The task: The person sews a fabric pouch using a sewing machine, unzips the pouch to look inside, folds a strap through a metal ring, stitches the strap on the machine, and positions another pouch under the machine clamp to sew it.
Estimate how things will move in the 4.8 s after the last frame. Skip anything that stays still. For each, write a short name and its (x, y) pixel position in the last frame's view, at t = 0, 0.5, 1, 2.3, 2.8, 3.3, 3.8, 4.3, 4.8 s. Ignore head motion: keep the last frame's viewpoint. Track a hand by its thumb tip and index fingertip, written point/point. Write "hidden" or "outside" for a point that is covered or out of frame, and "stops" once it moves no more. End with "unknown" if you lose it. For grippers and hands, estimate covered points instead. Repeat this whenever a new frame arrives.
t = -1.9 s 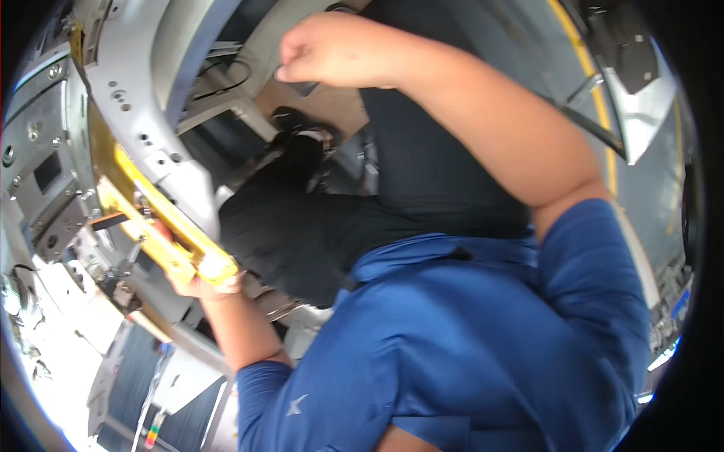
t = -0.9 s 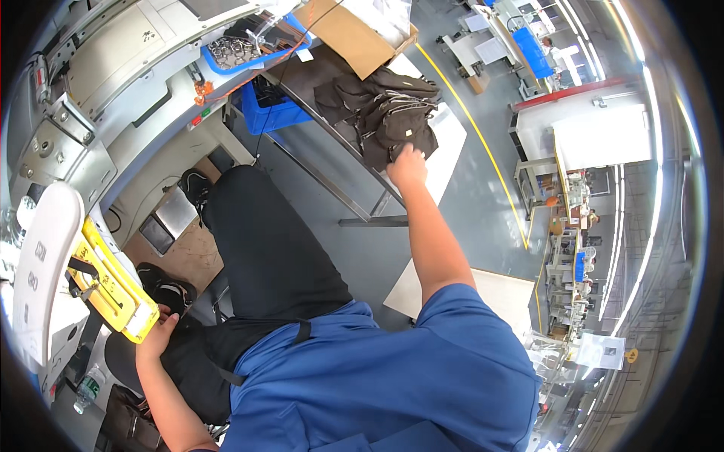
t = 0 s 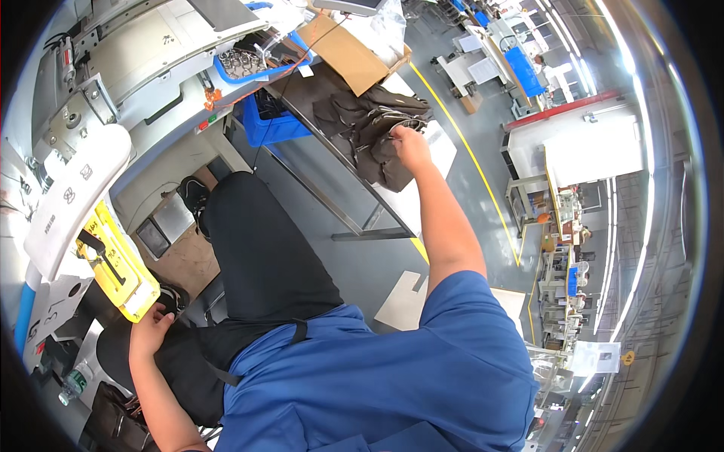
dark brown zippered pouch with plaid lining: (393, 149) (529, 107) (320, 24) (213, 295) (231, 368) (233, 380) (233, 382) (231, 372) (176, 338)
white lamp with blue flexible neck: (74, 192) (74, 192) (74, 192) (199, 188) (140, 88) (213, 46) (117, 129) hidden hidden
left hand: (169, 318)/(162, 310) (170, 314)/(163, 308) (212, 327)/(200, 302) (100, 314)/(46, 326) unknown
right hand: (396, 143)/(397, 138) (551, 105)/(554, 104) (402, 32)/(395, 8) (240, 275)/(230, 250) (250, 377)/(247, 343) (239, 386)/(241, 353) (244, 382)/(248, 349) (202, 364)/(210, 341) (226, 325)/(209, 270)

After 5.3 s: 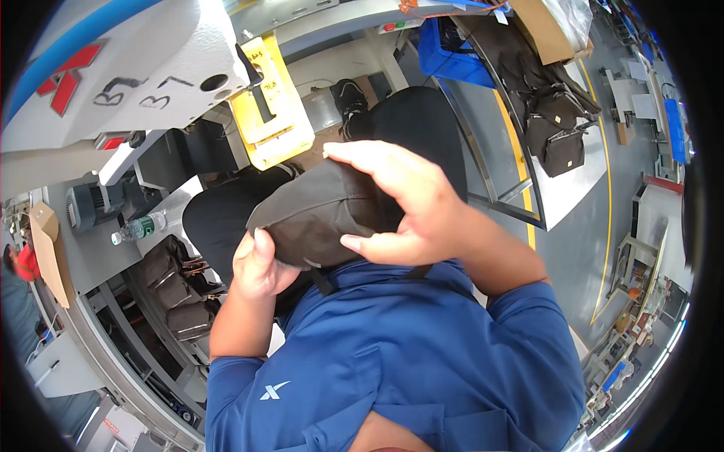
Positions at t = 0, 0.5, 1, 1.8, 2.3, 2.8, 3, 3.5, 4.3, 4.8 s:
dark brown zippered pouch with plaid lining: (315, 215) (312, 201) (316, 219) (315, 215) (315, 234) (318, 240) (316, 240) (341, 245) (343, 257) (334, 219)
left hand: (255, 236)/(299, 182) (286, 245)/(310, 174) (258, 234)/(308, 184) (274, 259)/(312, 180) (221, 232)/(308, 186) (215, 261)/(307, 207) (216, 275)/(306, 223) (244, 234)/(325, 217) (351, 288)/(328, 261) (321, 283)/(309, 285)
right hand: (350, 231)/(337, 144) (350, 228)/(381, 188) (361, 236)/(397, 227) (374, 227)/(406, 228) (368, 259)/(407, 254) (366, 261)/(406, 246) (366, 266)/(406, 243) (375, 207)/(404, 204) (370, 281)/(370, 247) (387, 267)/(401, 262)

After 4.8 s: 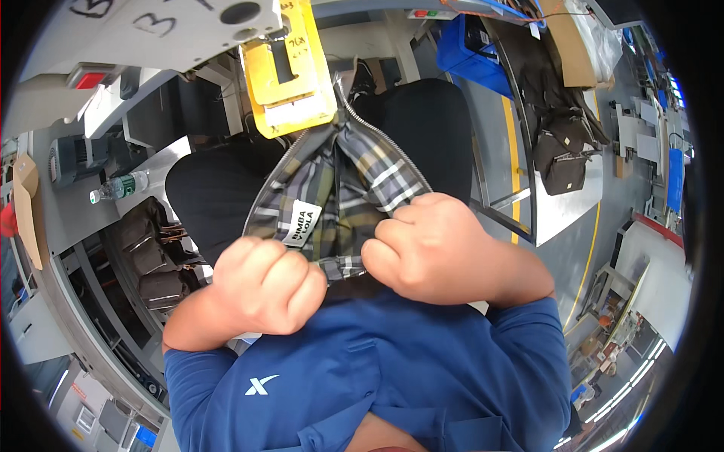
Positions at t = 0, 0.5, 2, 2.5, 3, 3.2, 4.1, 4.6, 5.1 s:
dark brown zippered pouch with plaid lining: (337, 203) (338, 205) (345, 248) (346, 270) (344, 277) (345, 264) (354, 275) (327, 202) (311, 132)
left hand: (314, 272)/(301, 274) (300, 270)/(304, 267) (332, 292)/(333, 277) (334, 298)/(335, 282) (332, 279)/(323, 264) (332, 279)/(326, 265) (349, 278)/(342, 263) (266, 150)/(262, 175) (252, 76)/(266, 78)
right hand: (387, 263)/(404, 261) (389, 260)/(398, 267) (383, 273)/(387, 272) (371, 295)/(371, 282) (361, 273)/(359, 261) (359, 273)/(369, 264) (369, 268)/(390, 257) (357, 136)/(378, 150) (339, 58)/(360, 85)

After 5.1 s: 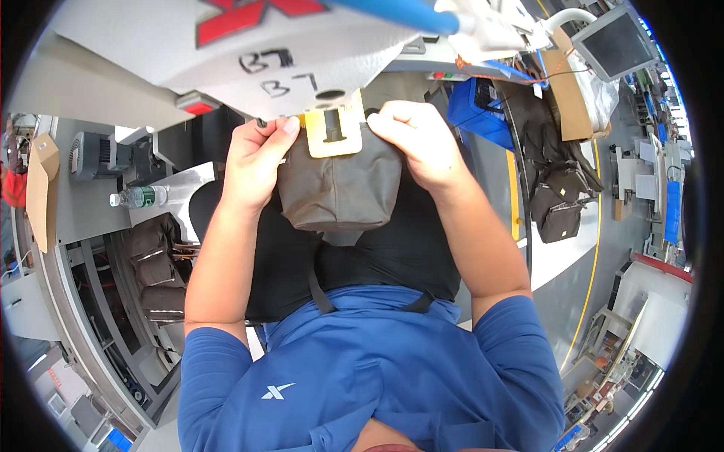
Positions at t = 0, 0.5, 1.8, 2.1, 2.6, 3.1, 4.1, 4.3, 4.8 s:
left hand: (294, 124)/(305, 127) (282, 123)/(287, 99) (284, 131)/(286, 117) (286, 136)/(285, 119) (290, 134)/(286, 125) (317, 200)/(293, 228) (328, 217)/(318, 195) (325, 217)/(315, 197) (341, 245)/(323, 215)
right hand: (370, 120)/(384, 143) (366, 100)/(385, 123) (371, 123)/(355, 95) (380, 123)/(372, 95) (370, 114)/(370, 94) (359, 187)/(383, 213) (368, 185)/(396, 210) (361, 205)/(383, 193) (365, 210)/(373, 196)

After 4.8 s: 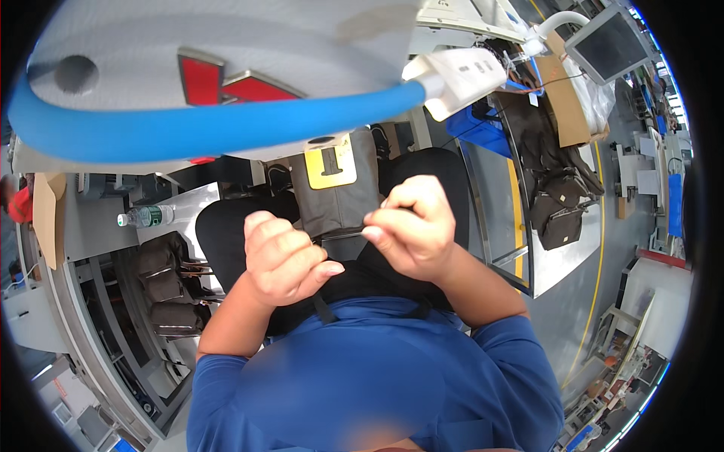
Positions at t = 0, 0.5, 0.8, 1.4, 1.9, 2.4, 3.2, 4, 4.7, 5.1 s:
dark brown zippered pouch with plaid lining: (336, 198) (349, 197) (352, 194) (355, 193) (340, 194) (336, 194) stops
left hand: (343, 265)/(325, 238) (373, 237)/(330, 164) (378, 236)/(329, 162) (387, 232)/(326, 153) (340, 246)/(331, 203) (310, 235)/(306, 227) (313, 238)/(308, 230) (325, 239)/(311, 216) (327, 236)/(317, 226) (328, 238)/(316, 226)
right hand: (365, 231)/(371, 218) (366, 239)/(368, 219) (374, 235)/(365, 219) (383, 229)/(378, 216) (383, 231)/(389, 223) (374, 208)/(393, 232) (353, 230)/(366, 200) (366, 235)/(364, 216) (382, 228)/(388, 219) (354, 241)/(349, 207)

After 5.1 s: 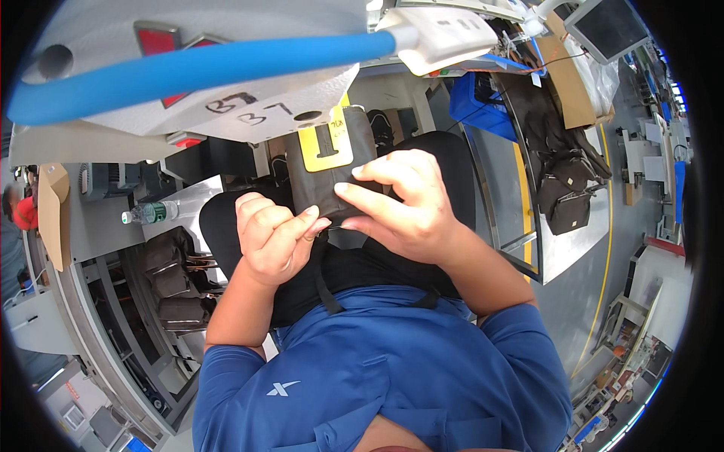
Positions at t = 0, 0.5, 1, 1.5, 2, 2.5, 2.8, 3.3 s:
dark brown zippered pouch with plaid lining: (330, 179) (332, 179) (331, 181) (336, 183) (341, 182) (345, 186) (349, 182) (342, 187)
left hand: (329, 224)/(315, 212) (330, 224)/(315, 211) (305, 182)/(281, 198) (308, 181)/(279, 192) (296, 143)/(282, 110) (292, 134)/(289, 127) (286, 141)/(286, 126) (281, 139)/(286, 123)
right hand: (355, 227)/(347, 191) (353, 223)/(353, 200) (347, 179)/(381, 125) (357, 174)/(378, 116) (349, 130)/(369, 99) (368, 116)/(355, 99) (356, 125)/(357, 95) (352, 116)/(337, 96)

